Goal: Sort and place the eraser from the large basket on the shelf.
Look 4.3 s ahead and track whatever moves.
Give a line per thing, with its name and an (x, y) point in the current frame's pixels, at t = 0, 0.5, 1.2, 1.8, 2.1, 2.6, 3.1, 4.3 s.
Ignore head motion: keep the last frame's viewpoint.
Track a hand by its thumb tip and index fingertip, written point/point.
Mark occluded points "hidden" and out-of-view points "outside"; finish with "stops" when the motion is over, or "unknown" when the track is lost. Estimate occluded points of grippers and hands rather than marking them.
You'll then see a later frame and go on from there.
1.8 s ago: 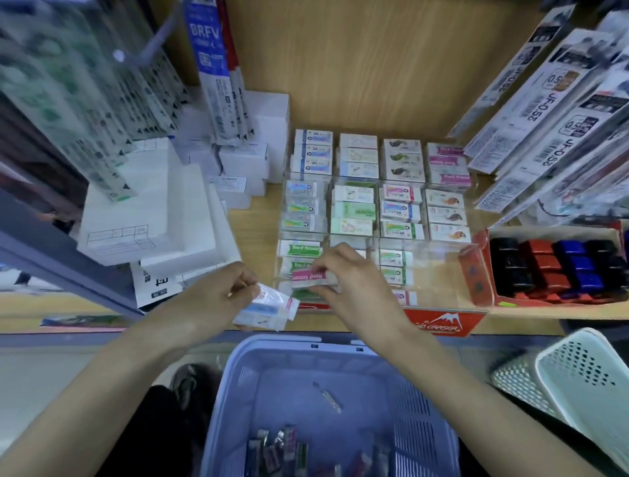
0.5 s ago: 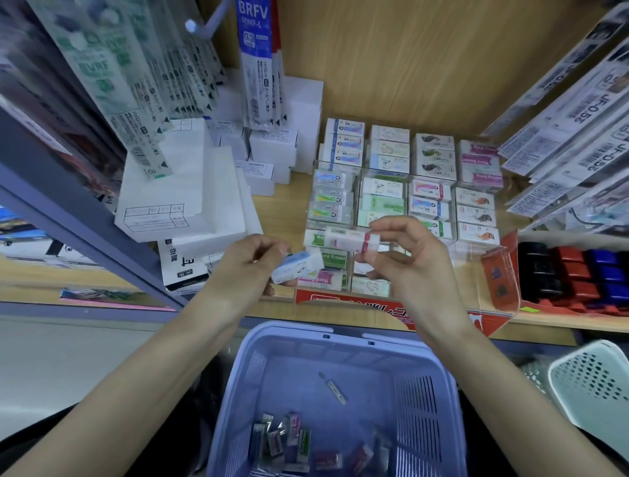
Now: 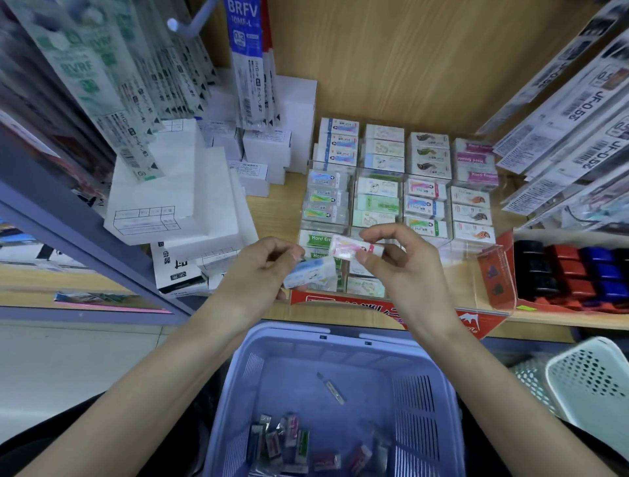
white eraser with pink band: (356, 250) (366, 243) (425, 185) stops
white and pale blue eraser: (310, 271) (299, 262) (354, 251) (359, 252) (360, 251) (349, 236) (399, 255) (368, 265)
white eraser with green band: hidden hidden hidden hidden hidden (453, 302) (425, 295) hidden
left hand: (293, 246)/(308, 250) (279, 236)/(296, 243) (335, 227)/(350, 232) (340, 224)/(355, 233) (364, 256)/(370, 242) (346, 233)/(356, 216) (397, 260)/(408, 244) (352, 241)/(363, 238)
right hand: (356, 251)/(360, 241) (367, 251)/(372, 233) (434, 190)/(435, 177) (376, 258)/(369, 247) (373, 256)/(370, 247) (446, 264)/(436, 274) (413, 272)/(414, 236) (372, 265)/(381, 249)

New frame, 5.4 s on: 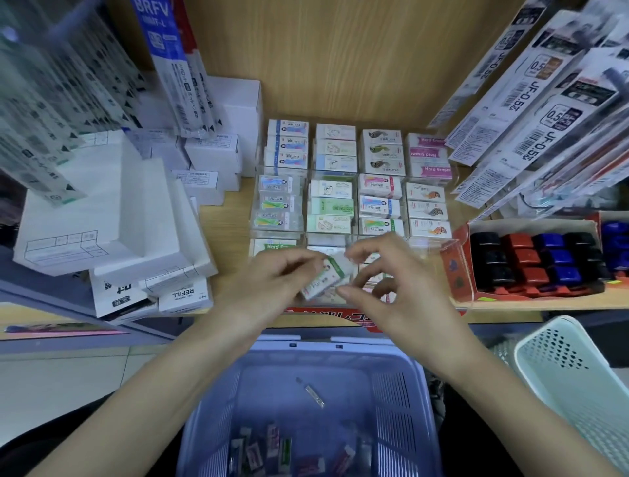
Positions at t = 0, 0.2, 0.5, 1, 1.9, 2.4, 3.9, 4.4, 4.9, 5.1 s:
white eraser with green band: (327, 275) (325, 292) (322, 260) (380, 245) (375, 225) (380, 223) hidden hidden hidden hidden
pink Hard Eraser: (313, 394) (313, 394) (313, 394) (313, 394) (313, 394) (313, 394) (313, 394) (312, 393) (312, 424) (320, 420)
left hand: (322, 262)/(336, 262) (324, 278)/(326, 263) (260, 271)/(239, 230) (282, 286)/(280, 265) (315, 322)/(303, 298) (320, 315)/(310, 296) (267, 470)/(268, 430) (282, 459)/(265, 426) (288, 452)/(287, 437) (296, 446)/(291, 440)
right hand: (334, 289)/(337, 263) (330, 303)/(325, 276) (324, 275)/(331, 254) (385, 258)/(389, 240) (372, 217)/(378, 174) (376, 239)/(387, 191) (318, 453)/(317, 410) (315, 402)/(316, 396) (316, 430)/(313, 429) (324, 425)/(320, 424)

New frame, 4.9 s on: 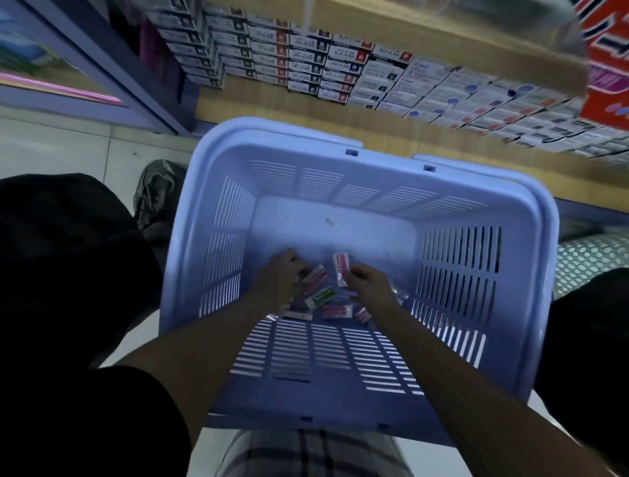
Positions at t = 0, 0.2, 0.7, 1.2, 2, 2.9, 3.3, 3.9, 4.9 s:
pink Hard Eraser: (341, 268) (355, 265) (372, 272) (407, 283) outside outside outside stops
pink Hard Eraser: hidden hidden (318, 243) (370, 278) hidden hidden outside outside outside
clear eraser with pink print: hidden hidden (330, 282) (359, 346) outside outside outside outside hidden
white eraser with pink band: hidden hidden (310, 295) (321, 359) (200, 106) (190, 64) (205, 69) (180, 95) hidden
blue Hard Eraser: hidden hidden hidden (251, 361) (57, 143) (30, 108) (53, 111) (30, 138) hidden
left hand: (306, 287)/(307, 274) (316, 285)/(311, 278) (330, 265)/(327, 273) (406, 343)/(377, 306) unknown
right hand: (343, 275)/(339, 273) (357, 271)/(353, 269) (383, 281)/(381, 270) (420, 301)/(434, 302) unknown

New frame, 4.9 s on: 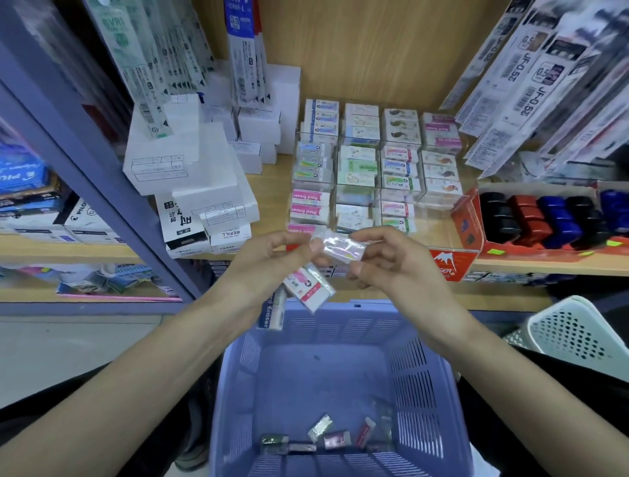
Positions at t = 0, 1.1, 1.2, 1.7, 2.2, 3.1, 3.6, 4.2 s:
clear eraser with pink print: (341, 247) (312, 154) (311, 149) (312, 153) stops
white eraser with pink band: (309, 286) (279, 207) (276, 207) (275, 214) (293, 217) (361, 226) (400, 239) (398, 239)
green Hard Eraser: hidden hidden hidden hidden hidden (351, 220) (349, 226) (361, 233)
blue Hard Eraser: (272, 310) (258, 242) (256, 241) (254, 247) (275, 253) (313, 262) (315, 262) (323, 264)
left hand: (323, 244)/(322, 241) (277, 168)/(279, 172) (276, 168)/(278, 173) (274, 175)/(275, 177) (292, 181)/(291, 191) (339, 194)/(349, 205) (344, 194)/(350, 211) (358, 203)/(359, 212)
right hand: (348, 266)/(349, 240) (314, 155)/(321, 167) (346, 155)/(332, 145) (315, 158)/(314, 142) (297, 218)/(300, 216) (365, 233)/(363, 215) (424, 235)/(400, 219) (414, 227)/(410, 221)

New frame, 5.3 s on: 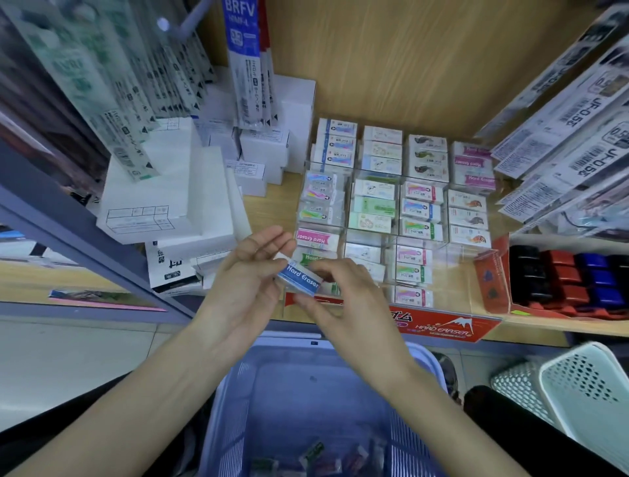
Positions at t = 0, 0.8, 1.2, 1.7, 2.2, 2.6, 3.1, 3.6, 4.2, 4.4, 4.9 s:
blue Hard Eraser: (299, 275) (318, 238) stops
green Hard Eraser: (312, 453) (312, 453) (312, 453) (312, 453) (312, 453) (311, 464) (311, 462) (319, 453) (335, 416) (326, 355) (318, 273)
clear eraser with green print: hidden hidden hidden hidden hidden hidden (298, 451) (302, 428) (301, 373) (286, 317) (272, 246)
pink Hard Eraser: (357, 459) (357, 459) (357, 459) (357, 459) (338, 462) (333, 462) (328, 462) (342, 463) (390, 472) (382, 416) (369, 361)
clear eraser with blue print: hidden hidden hidden hidden hidden hidden hidden (348, 428) (397, 392) (398, 359) (352, 277)
left hand: (285, 262)/(288, 229) (283, 289)/(291, 277) (291, 431)/(291, 414) outside/(285, 451) outside/(285, 455) outside/(294, 449) (308, 471)/(301, 460) (318, 447)/(314, 440) (332, 409)/(325, 389) (324, 343)/(319, 329) (294, 250)/(293, 255)
right hand: (293, 296)/(301, 267) (363, 271)/(350, 262) (364, 436)/(359, 427) (344, 448)/(361, 424) (335, 470)/(349, 437) (324, 473)/(335, 454) (325, 458)/(326, 452) (335, 450)/(332, 426) (362, 430)/(369, 389) (347, 388)/(355, 344) (325, 290)/(335, 267)

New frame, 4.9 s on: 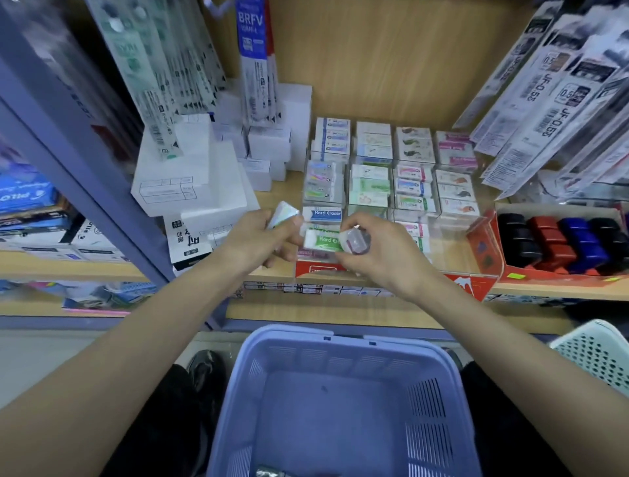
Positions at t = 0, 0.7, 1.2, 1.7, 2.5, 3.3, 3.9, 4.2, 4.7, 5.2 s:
clear eraser with green print: (282, 215) (289, 215) (343, 224) (368, 208) (328, 155) stops
pink Hard Eraser: (377, 285) (360, 247) (388, 247) hidden hidden (415, 182) (318, 163) (350, 199) (403, 209) (369, 211)
clear eraser with blue print: (356, 240) (371, 224) (395, 229) (411, 215) (416, 195) (429, 175) (388, 206) (446, 209) (420, 229) (391, 230)
clear wrapped eraser: hidden hidden hidden hidden hidden hidden (406, 214) (413, 219) (425, 227) (436, 235)
left hand: (302, 217)/(301, 226) (302, 221)/(292, 218) (340, 233)/(351, 229) (332, 209)/(320, 201) (333, 146)/(323, 137) (422, 178)/(398, 187) (302, 189)/(306, 180) (336, 224)/(337, 213) (382, 232)/(410, 232) (381, 231)/(381, 232)
right hand: (332, 253)/(340, 233) (338, 231)/(341, 225) (355, 241)/(353, 214) (378, 219)/(384, 201) (388, 191)/(392, 191) (404, 176)/(403, 178) (369, 204)/(377, 184) (451, 175)/(460, 186) (429, 199)/(442, 212) (436, 223)/(435, 220)

